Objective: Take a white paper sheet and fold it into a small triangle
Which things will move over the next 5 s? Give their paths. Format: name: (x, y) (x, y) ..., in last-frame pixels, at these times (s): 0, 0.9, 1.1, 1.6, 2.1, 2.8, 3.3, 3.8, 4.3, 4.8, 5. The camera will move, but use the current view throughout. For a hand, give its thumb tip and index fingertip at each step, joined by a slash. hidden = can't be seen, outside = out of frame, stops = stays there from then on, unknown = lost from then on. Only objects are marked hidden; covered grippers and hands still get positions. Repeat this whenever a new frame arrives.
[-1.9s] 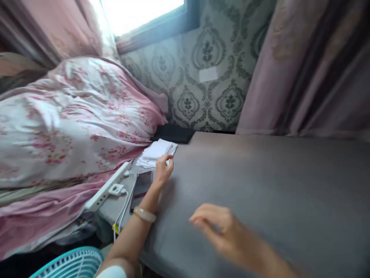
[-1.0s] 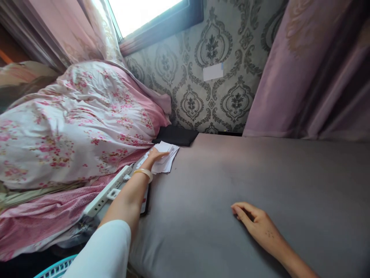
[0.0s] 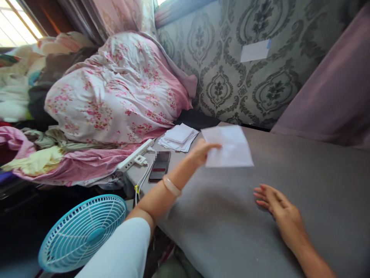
white paper sheet: (227, 147) (257, 192) (253, 191) (252, 190) (254, 186) (253, 186) (255, 186) (255, 184) (265, 188) (256, 188) (254, 188)
left hand: (221, 147)/(221, 141) (247, 183)/(243, 181) (244, 181)/(239, 175) (242, 180)/(241, 171) (238, 184)/(240, 184) (240, 180)/(235, 179) (255, 192)/(259, 192) (255, 193)/(255, 194) (265, 190)/(270, 189) (263, 182)/(264, 184) (262, 180)/(261, 181)
right hand: (271, 190)/(261, 189) (286, 199)/(280, 189) (287, 207)/(273, 195) (280, 203)/(273, 197) (278, 199)/(275, 202) (277, 196)/(284, 204) (284, 198)/(284, 202) (289, 206)/(282, 191) (292, 199)/(282, 191) (267, 197)/(264, 202) (262, 198)/(261, 204)

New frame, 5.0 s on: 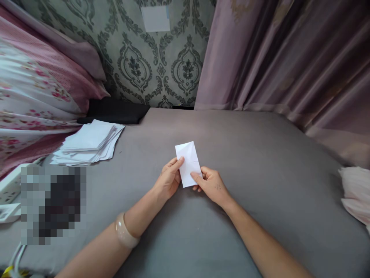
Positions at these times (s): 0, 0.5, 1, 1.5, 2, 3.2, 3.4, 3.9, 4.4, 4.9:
left hand: (187, 158)/(188, 158) (180, 156)/(182, 155) (179, 162)/(182, 157) (186, 171)/(186, 171) (186, 166)/(183, 171) (186, 167)/(182, 168) (186, 169)/(186, 169) (184, 183)/(187, 184) (190, 172)/(189, 171) (191, 172)/(187, 173)
right hand: (191, 174)/(192, 178) (201, 167)/(195, 162) (203, 172)/(193, 170) (198, 169)/(198, 170) (197, 165)/(201, 169) (199, 166)/(200, 167) (200, 167)/(197, 165) (201, 173)/(193, 173) (203, 173)/(194, 171) (199, 171)/(194, 169)

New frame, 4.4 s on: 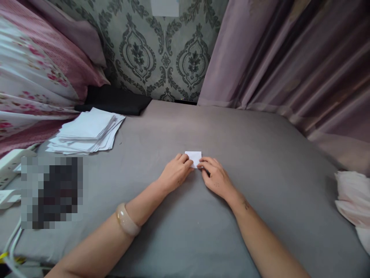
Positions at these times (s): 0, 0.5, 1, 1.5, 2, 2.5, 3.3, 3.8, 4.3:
left hand: (193, 168)/(191, 167) (193, 168)/(189, 168) (186, 172)/(186, 173) (185, 164)/(185, 166) (185, 161)/(183, 165) (185, 161)/(182, 165) (185, 162)/(182, 165) (182, 162)/(180, 163) (185, 163)/(183, 161)
right hand: (206, 170)/(196, 167) (202, 167)/(196, 165) (200, 174)/(197, 170) (200, 166)/(200, 169) (200, 164)/(202, 169) stops

